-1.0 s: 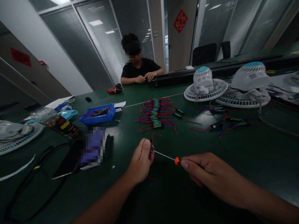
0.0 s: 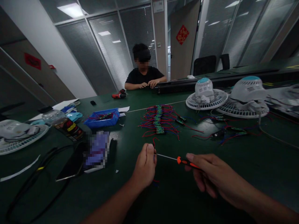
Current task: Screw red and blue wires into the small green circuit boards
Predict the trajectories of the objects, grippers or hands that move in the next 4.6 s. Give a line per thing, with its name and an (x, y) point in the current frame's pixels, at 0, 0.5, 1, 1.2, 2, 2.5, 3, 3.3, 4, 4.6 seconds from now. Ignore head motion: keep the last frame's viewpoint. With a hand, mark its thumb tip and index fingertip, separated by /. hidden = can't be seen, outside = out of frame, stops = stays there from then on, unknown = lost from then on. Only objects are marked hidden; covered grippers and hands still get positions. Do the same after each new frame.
right hand: (184, 153)/(185, 172) (184, 160)/(188, 173) (185, 163)/(182, 168) (186, 163)/(181, 166) (184, 161)/(193, 179) (184, 161)/(182, 163) (189, 154)/(185, 157) (188, 156)/(186, 149) (188, 158)/(186, 150) (189, 155)/(188, 146)

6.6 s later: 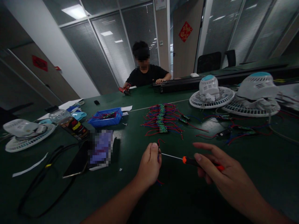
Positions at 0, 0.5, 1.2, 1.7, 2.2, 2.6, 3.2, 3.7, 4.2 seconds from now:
right hand: (195, 153)/(192, 147) (195, 155)/(193, 145) (195, 158)/(195, 146) (199, 153)/(191, 145) (198, 155)/(195, 142) (195, 155)/(197, 140) (197, 157)/(199, 141) (198, 156)/(196, 143) (197, 155)/(195, 142)

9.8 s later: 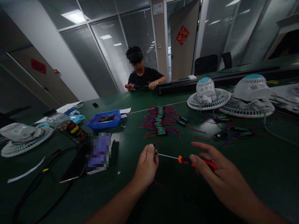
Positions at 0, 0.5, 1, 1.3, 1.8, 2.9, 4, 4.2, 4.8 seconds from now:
orange and black screwdriver: (183, 160) (182, 159) (181, 158) (185, 147) (161, 151) (172, 151) (177, 152) (176, 154) (173, 154)
small green circuit board with wires: (156, 152) (155, 152) (153, 153) (152, 154) (147, 156) (161, 155) (165, 159) stops
right hand: (192, 155)/(190, 145) (191, 157)/(192, 144) (190, 161)/(184, 157) (193, 150)/(188, 153) (157, 155)/(159, 165) (173, 159)/(170, 162) (177, 157)/(182, 164) (176, 159)/(181, 165) (175, 161)/(181, 167)

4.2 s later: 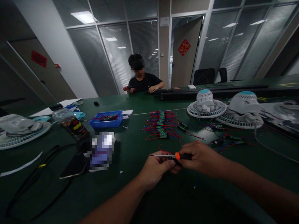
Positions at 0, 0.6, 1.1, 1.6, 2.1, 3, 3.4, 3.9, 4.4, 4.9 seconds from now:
orange and black screwdriver: (179, 156) (177, 156) (178, 155) (178, 153) (181, 110) (208, 119) (228, 126) (182, 147) (181, 153) (184, 161)
small green circuit board with wires: (172, 159) (172, 159) (172, 157) (174, 156) (182, 112) (181, 116) stops
small green circuit board with wires: (217, 142) (217, 142) (217, 142) (217, 142) hidden hidden (225, 127) (170, 157) (151, 149) (156, 154)
left hand: (178, 162)/(176, 158) (178, 164)/(174, 159) (176, 160)/(174, 157) (176, 159)/(172, 155) (178, 161)/(175, 166) (182, 166)/(179, 172) (182, 168)/(179, 172) (166, 151)/(171, 145) (150, 141)/(157, 147) (154, 142)/(159, 154)
right hand: (179, 160)/(183, 167) (178, 163)/(183, 168) (177, 161)/(178, 165) (177, 156)/(179, 160) (182, 113)/(183, 110) unknown

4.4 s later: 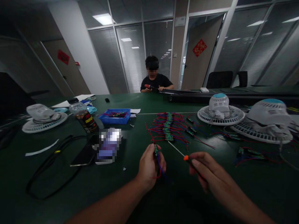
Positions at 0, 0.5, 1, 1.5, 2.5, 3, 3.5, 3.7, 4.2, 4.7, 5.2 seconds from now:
orange and black screwdriver: (187, 159) (191, 169) (189, 170) (189, 170) (192, 174) (189, 172) (189, 167) (189, 169) (190, 170) stops
small green circuit board with wires: (156, 151) (161, 156) (161, 158) (161, 157) (162, 163) stops
left hand: (155, 142)/(162, 149) (159, 144)/(163, 157) (161, 145)/(164, 158) (160, 146)/(163, 159) (164, 148)/(164, 161) (163, 147)/(162, 159) stops
right hand: (190, 159)/(185, 161) (194, 174)/(186, 172) (193, 175)/(184, 173) (192, 174)/(184, 172) (193, 171)/(191, 182) (191, 175)/(188, 183) (199, 167)/(187, 162) (194, 161)/(186, 176) (192, 174)/(197, 188) (192, 165)/(188, 180) (191, 173)/(196, 191)

